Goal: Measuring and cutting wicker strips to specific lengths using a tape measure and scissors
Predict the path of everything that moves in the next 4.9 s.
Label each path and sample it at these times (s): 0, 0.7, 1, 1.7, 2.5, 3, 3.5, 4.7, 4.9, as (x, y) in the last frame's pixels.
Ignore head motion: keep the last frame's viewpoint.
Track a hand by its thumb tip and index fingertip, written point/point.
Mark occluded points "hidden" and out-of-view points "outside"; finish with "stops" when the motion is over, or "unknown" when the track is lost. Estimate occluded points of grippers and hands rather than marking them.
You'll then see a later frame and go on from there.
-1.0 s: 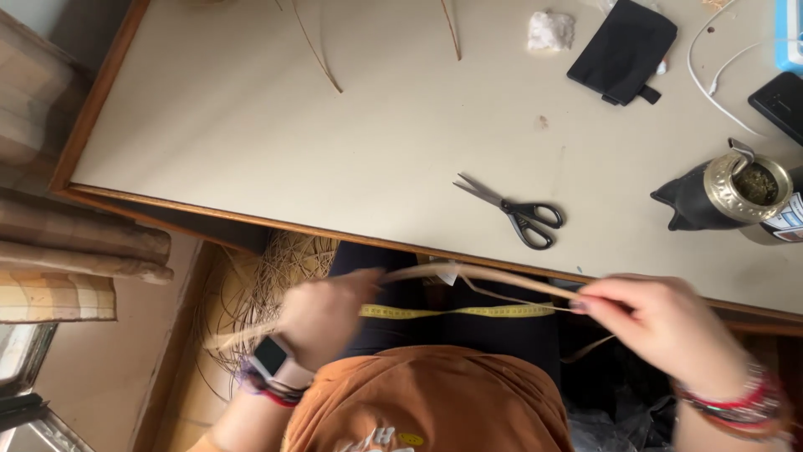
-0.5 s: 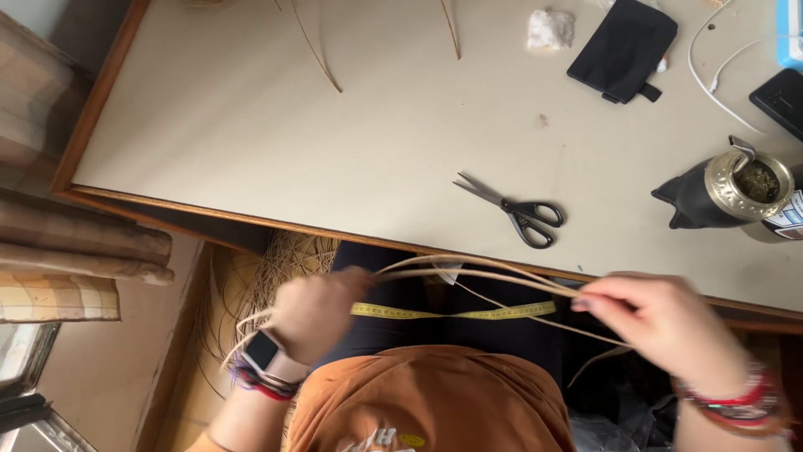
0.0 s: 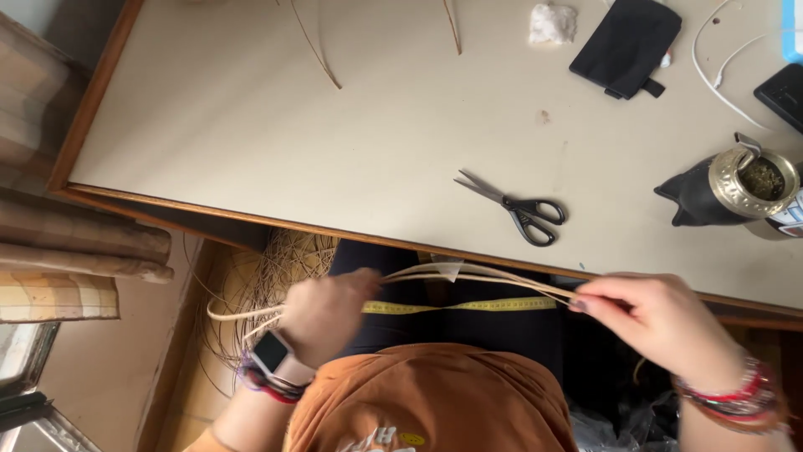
bunch of wicker strips: (470, 271) (500, 317) (469, 287) (482, 308) (486, 317) (434, 285) (409, 264) (431, 257) (428, 242)
black-handled scissors: (513, 206) (513, 206) (513, 206) (513, 206) (513, 206) (512, 206) (502, 325) (514, 218) (514, 218)
left hand: (355, 294)/(375, 280) (510, 333)/(492, 312) (373, 276)/(361, 287) (478, 346)/(482, 267) (510, 358)/(511, 284) (422, 293)/(431, 306) (400, 276)/(404, 275) (431, 263)/(452, 284) (427, 234)/(445, 225)
right hand: (585, 306)/(575, 300) (505, 321)/(506, 324) (583, 316)/(574, 317) (506, 316)/(504, 319) (507, 328)/(511, 333) (546, 225)/(534, 200) (507, 305)/(490, 338) (487, 278)/(476, 272) (469, 280)/(460, 296)

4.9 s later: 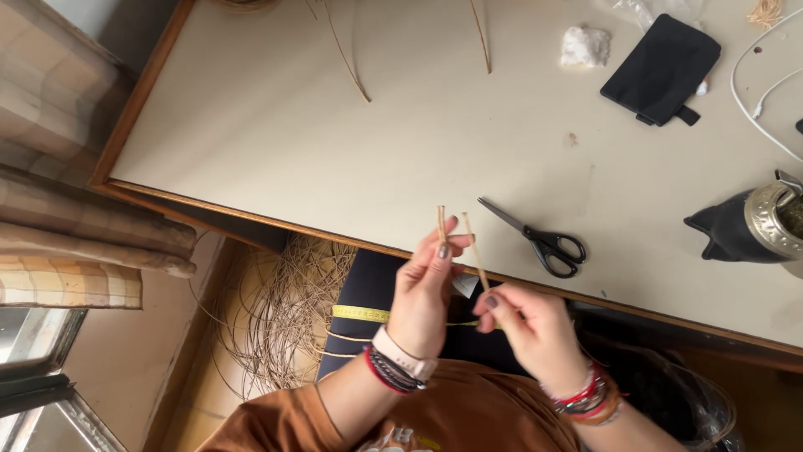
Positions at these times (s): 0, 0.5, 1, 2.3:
bunch of wicker strips: (449, 257) (458, 269) (439, 294) (493, 324)
left hand: (448, 249)/(467, 241) (455, 250)/(473, 260) (330, 233)/(352, 221) (369, 299)/(353, 305)
right hand: (488, 298)/(478, 313) (475, 305)/(471, 282) (585, 323)/(591, 352) (644, 375)/(657, 395)

